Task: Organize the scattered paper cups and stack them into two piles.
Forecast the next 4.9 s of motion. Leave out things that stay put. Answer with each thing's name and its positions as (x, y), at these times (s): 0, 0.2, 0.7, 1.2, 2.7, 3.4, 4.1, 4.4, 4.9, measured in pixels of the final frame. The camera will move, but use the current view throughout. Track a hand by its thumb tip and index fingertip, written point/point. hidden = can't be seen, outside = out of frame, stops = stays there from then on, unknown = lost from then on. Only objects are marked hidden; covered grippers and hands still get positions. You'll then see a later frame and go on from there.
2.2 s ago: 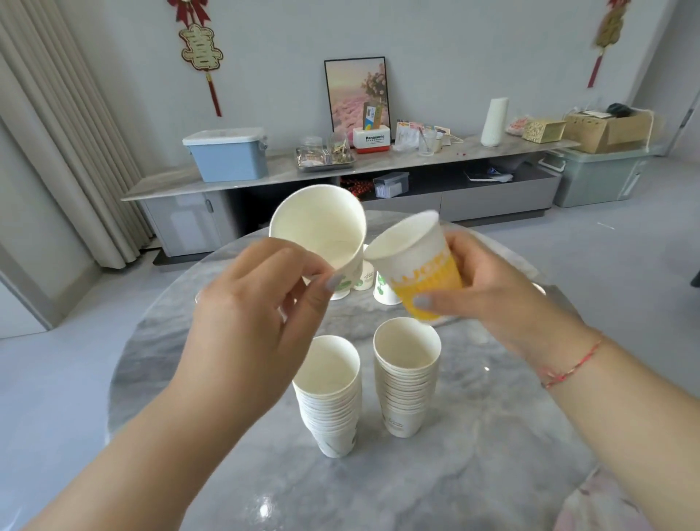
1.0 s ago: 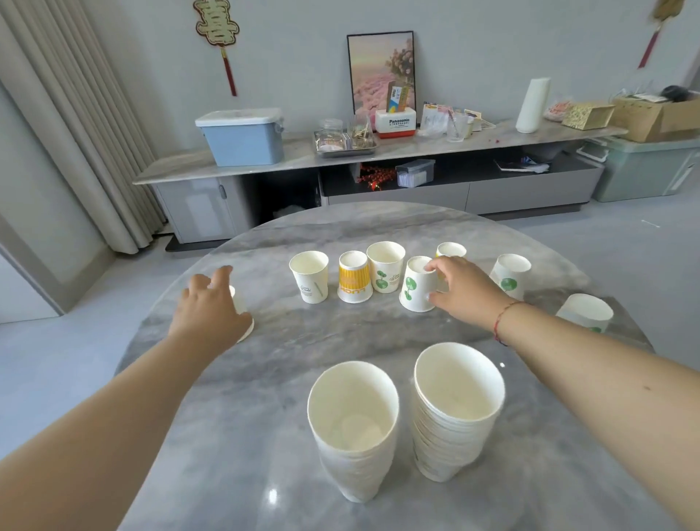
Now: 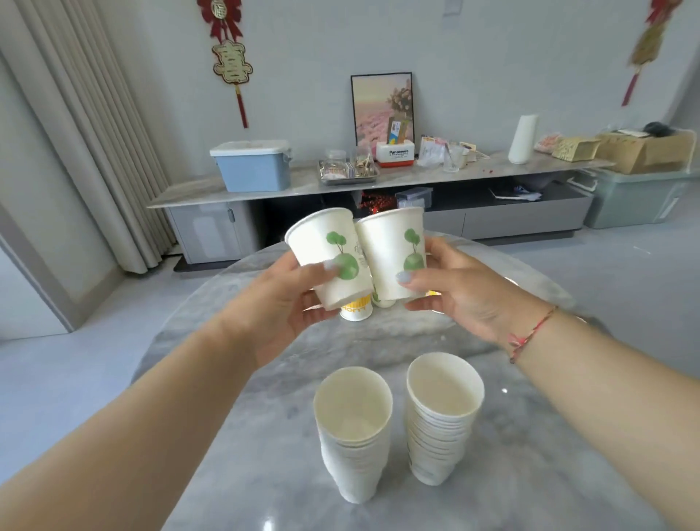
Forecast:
white paper cup with green print: (331, 258) (343, 305) (357, 416) (357, 416) (357, 416) (357, 416) hidden hidden hidden
white paper cup with green print: (394, 253) (431, 302) (449, 398) (449, 398) (449, 398) (449, 398) hidden hidden hidden
white paper cup with green print: (316, 296) (316, 296) (316, 296) (318, 290) (332, 351) (340, 376) (349, 406) stops
white paper cup with green print: (387, 286) (387, 286) (387, 286) (387, 286) (460, 336) (450, 354) (445, 387) stops
yellow and white paper cup: (448, 280) (448, 280) (448, 280) (448, 280) (448, 280) (448, 280) (448, 280) (446, 287) (438, 298)
left hand: (346, 274)/(349, 254) (368, 356)/(360, 298) (332, 401)/(326, 332) (321, 299)/(316, 278) (333, 390)/(338, 382) (340, 416)/(345, 407) (308, 307)/(308, 310) (354, 301)/(342, 260) (364, 306)/(366, 267)
right hand: (398, 284)/(392, 253) (418, 358)/(409, 282) (492, 335)/(459, 298) (402, 286)/(405, 265) (493, 342)/(497, 339) (487, 360)/(486, 359) (489, 304)/(495, 311) (450, 282)/(456, 264) (441, 293)/(428, 274)

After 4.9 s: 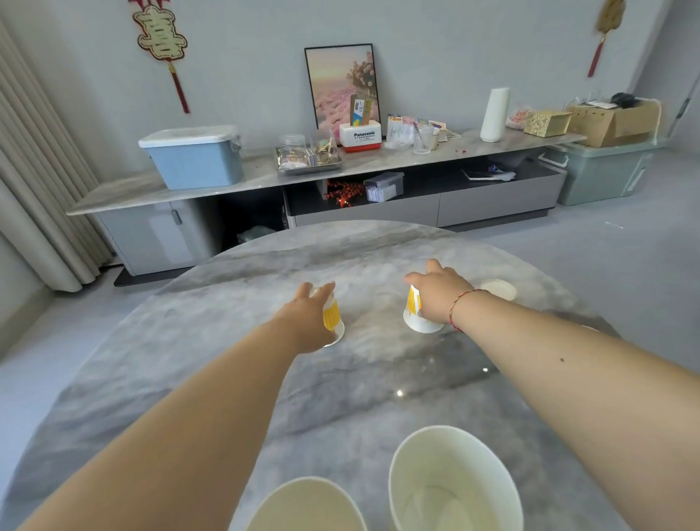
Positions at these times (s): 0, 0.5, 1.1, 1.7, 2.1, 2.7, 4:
yellow and white paper cup: (330, 317) (320, 259) (267, 461) outside stops
yellow and white paper cup: (420, 308) (393, 248) (454, 413) (447, 495) stops
white paper cup with green print: (498, 291) (498, 291) (498, 291) (498, 291) (498, 291) (498, 291) (446, 255)
white paper cup with green print: (658, 431) (658, 431) (658, 431) (658, 431) (658, 431) (531, 381) (330, 340)
left hand: (333, 331)/(331, 280) (323, 266)/(327, 279) outside/(297, 477) outside/(332, 443) outside/(336, 434) (308, 397)/(314, 387) (329, 316)/(307, 293)
right hand: (424, 305)/(406, 281) (400, 251)/(398, 248) outside/(416, 366) outside/(401, 398) (478, 413)/(461, 329) (524, 357)/(517, 334) (451, 265)/(479, 244)

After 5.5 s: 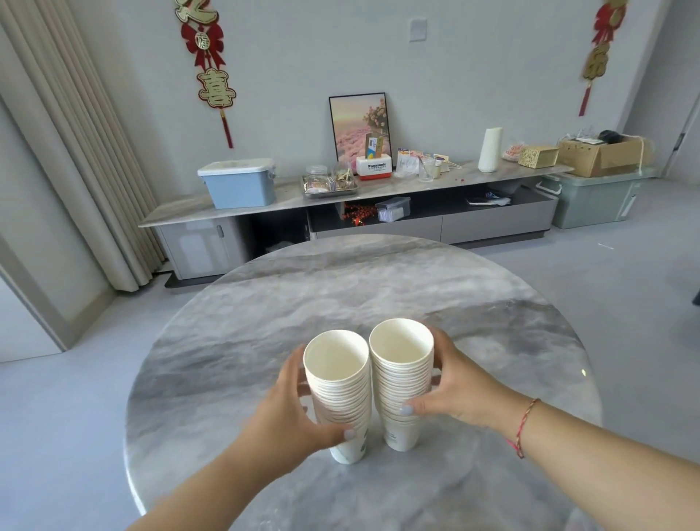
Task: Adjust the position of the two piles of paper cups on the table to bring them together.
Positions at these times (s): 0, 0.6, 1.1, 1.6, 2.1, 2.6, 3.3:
stack of paper cups: (340, 396) (272, 355) (233, 327) (182, 290) stops
stack of paper cups: (401, 383) (385, 385) (315, 371) (250, 358) (188, 345) (178, 340) (137, 336)
left hand: (357, 438)/(321, 348) (291, 390)/(269, 359) unknown
right hand: (397, 416)/(403, 329) (374, 441)/(378, 384) unknown

